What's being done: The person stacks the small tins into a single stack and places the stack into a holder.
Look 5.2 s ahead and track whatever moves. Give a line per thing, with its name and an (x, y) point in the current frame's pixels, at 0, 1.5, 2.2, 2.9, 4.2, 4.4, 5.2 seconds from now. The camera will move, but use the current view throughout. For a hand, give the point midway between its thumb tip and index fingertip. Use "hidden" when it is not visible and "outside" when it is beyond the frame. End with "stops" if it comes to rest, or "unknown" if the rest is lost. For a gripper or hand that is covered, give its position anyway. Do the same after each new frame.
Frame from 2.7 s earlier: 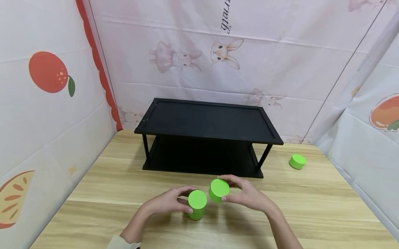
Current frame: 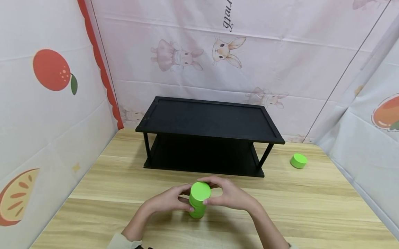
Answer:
right hand: (198, 191) (196, 191) (196, 192) (198, 191) (247, 174) (254, 172) (275, 167)

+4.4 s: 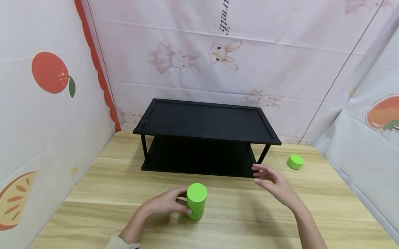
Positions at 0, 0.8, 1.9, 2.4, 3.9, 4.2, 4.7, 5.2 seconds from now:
right hand: (251, 172) (272, 167) (293, 160) (297, 158) stops

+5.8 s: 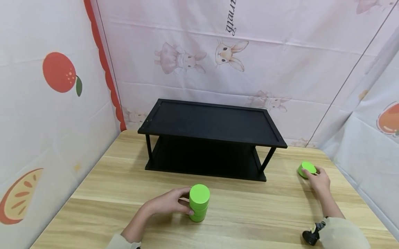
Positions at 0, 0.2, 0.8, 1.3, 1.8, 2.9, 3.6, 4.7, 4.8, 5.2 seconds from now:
small round green tin: (307, 169) (306, 171) (306, 171) (305, 171) (304, 172) (300, 173) (295, 172) (289, 175) (287, 176) (283, 176)
right hand: (307, 167) (307, 169) (306, 169) (304, 168) (303, 169) (299, 170) (294, 169) (287, 173) (286, 173) (281, 173)

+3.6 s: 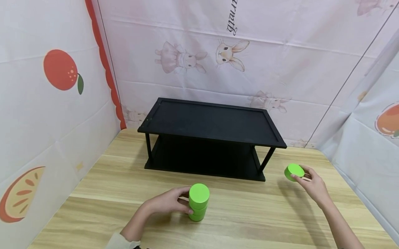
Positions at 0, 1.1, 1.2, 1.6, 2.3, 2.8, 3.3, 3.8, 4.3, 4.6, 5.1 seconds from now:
small round green tin: (294, 172) (288, 175) (287, 176) (282, 177) (273, 176) (267, 177) (262, 178) (257, 178) (253, 179) (249, 179) (244, 178)
right hand: (293, 170) (286, 173) (285, 173) (280, 174) (271, 174) (264, 175) (260, 175) (255, 175) (250, 176) (247, 177) (241, 176)

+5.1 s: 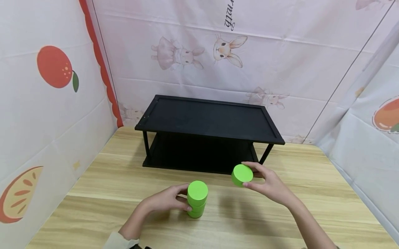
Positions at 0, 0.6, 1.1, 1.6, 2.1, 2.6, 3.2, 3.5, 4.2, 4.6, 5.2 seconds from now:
small round green tin: (243, 176) (237, 175) (233, 175) (230, 177) (226, 178) (222, 178) (217, 178) (215, 178) (208, 181) (202, 183) (199, 186)
right hand: (240, 174) (235, 174) (231, 173) (227, 175) (224, 176) (220, 176) (215, 176) (213, 177) (205, 179) (200, 182) (196, 184)

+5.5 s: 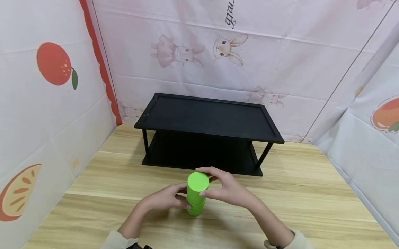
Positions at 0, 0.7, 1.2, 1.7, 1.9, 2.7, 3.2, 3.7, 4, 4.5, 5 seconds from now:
right hand: (195, 182) (195, 185) (195, 185) (196, 186) (196, 187) (195, 198) (195, 202) stops

